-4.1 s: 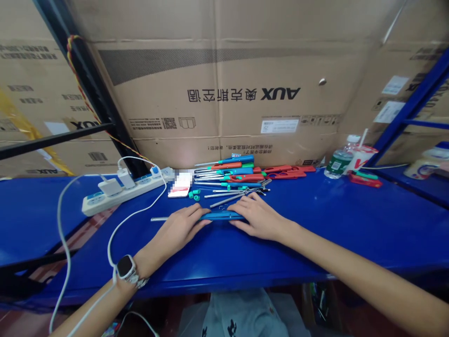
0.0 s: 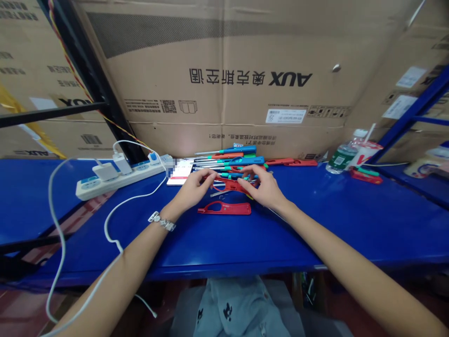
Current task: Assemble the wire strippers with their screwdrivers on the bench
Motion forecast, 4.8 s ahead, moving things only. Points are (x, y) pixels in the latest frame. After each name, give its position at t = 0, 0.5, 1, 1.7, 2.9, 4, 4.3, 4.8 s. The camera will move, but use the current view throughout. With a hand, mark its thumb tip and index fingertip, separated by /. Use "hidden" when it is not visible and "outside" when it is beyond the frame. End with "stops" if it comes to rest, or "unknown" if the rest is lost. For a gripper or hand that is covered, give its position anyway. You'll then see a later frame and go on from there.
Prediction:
red plastic handle half: (231, 185) (226, 184) (236, 218) stops
red plastic handle half: (226, 209) (223, 208) (232, 171) (229, 179) (225, 191) (214, 200) stops
metal tube with wired igniter: hidden hidden hidden hidden (229, 185) (235, 178) (234, 169) (231, 159)
left hand: (217, 174)/(218, 181) (209, 170)/(206, 177) (223, 202)/(218, 206) (224, 191)/(226, 192) (222, 187)/(222, 187) (230, 179)/(231, 180) (230, 170)/(230, 171) (229, 162)/(228, 160)
right hand: (239, 179)/(241, 174) (232, 209)/(232, 208) (245, 176)/(247, 178) (251, 172)/(241, 174) (255, 183)/(250, 177) (251, 183)/(251, 179) (255, 177)/(255, 175) (257, 175)/(256, 161)

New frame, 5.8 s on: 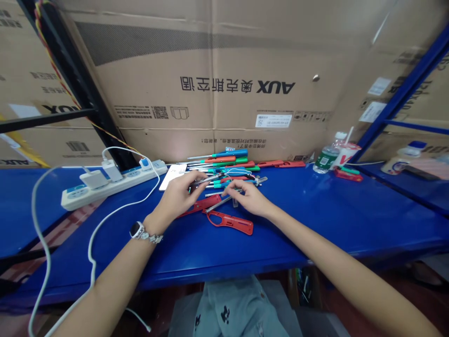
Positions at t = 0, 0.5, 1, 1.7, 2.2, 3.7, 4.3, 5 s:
metal tube with wired igniter: (208, 179) (208, 184) (212, 195) (213, 195) (216, 197) (218, 201) (217, 202) (213, 198)
left hand: (207, 183)/(206, 181) (205, 188)/(204, 189) (209, 195)/(215, 192) (209, 195)/(213, 192) (211, 198)/(215, 195) (222, 201)/(225, 202) (221, 201)/(225, 202) (217, 198)/(219, 199)
right hand: (225, 189)/(227, 195) (256, 198)/(243, 189) (234, 192)/(234, 191) (232, 198)/(236, 201) (233, 193)/(238, 197) (228, 204)/(227, 208) (224, 205)/(225, 206) (233, 194)/(233, 195)

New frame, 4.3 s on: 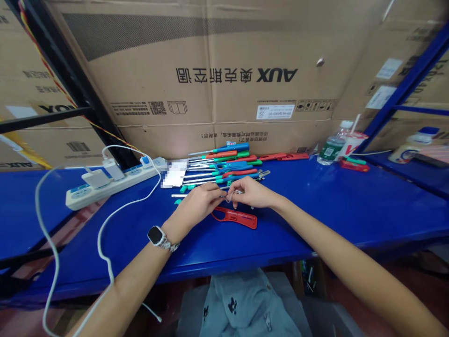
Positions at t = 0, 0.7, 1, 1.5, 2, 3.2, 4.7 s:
left hand: (224, 196)/(228, 197) (220, 193)/(222, 193) (224, 196)/(224, 196) (220, 199)/(225, 189) (221, 194)/(221, 196) (221, 194)/(225, 193) (216, 191)/(222, 186)
right hand: (228, 199)/(229, 201) (236, 189)/(236, 189) (227, 197)/(225, 194) (224, 198)/(224, 200) (225, 197)/(228, 198) (226, 195)/(228, 196) (238, 193)/(233, 186)

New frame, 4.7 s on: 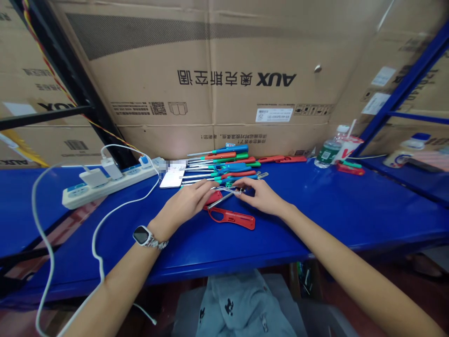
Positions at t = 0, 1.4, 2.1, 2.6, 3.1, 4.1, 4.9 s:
metal tube with wired igniter: (216, 189) (209, 205) (210, 213) (206, 216) (202, 214) (197, 213) (198, 215)
left hand: (213, 192)/(220, 187) (210, 205)/(211, 208) (222, 220)/(225, 210) (224, 219)/(225, 215) (228, 223)/(229, 223) (231, 219)/(225, 220) (228, 219)/(231, 218)
right hand: (235, 194)/(231, 187) (235, 209)/(234, 207) (233, 212)/(232, 214) (231, 220)/(233, 221) (236, 225)/(228, 214) (235, 204)/(235, 208) (238, 213)/(233, 211)

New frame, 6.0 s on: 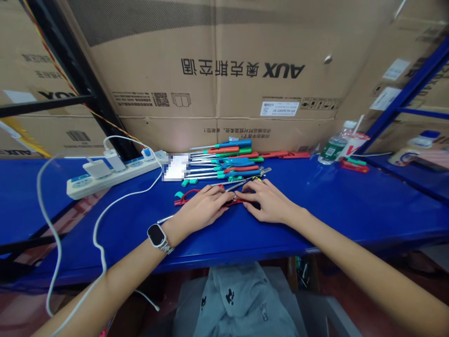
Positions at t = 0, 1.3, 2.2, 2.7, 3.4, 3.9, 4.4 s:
red plastic handle half: (234, 200) (225, 202) (230, 202) stops
left hand: (229, 207)/(235, 197) (219, 197)/(220, 197) (216, 185)/(217, 186) (217, 202)/(222, 201) (211, 202)/(219, 202) (215, 200)/(213, 204) (219, 198)/(216, 204)
right hand: (244, 203)/(234, 196) (224, 203)/(221, 196) (229, 203)/(225, 199) (231, 203)/(222, 200) (231, 202)/(221, 200) (229, 201)/(222, 201) (229, 201)/(224, 204)

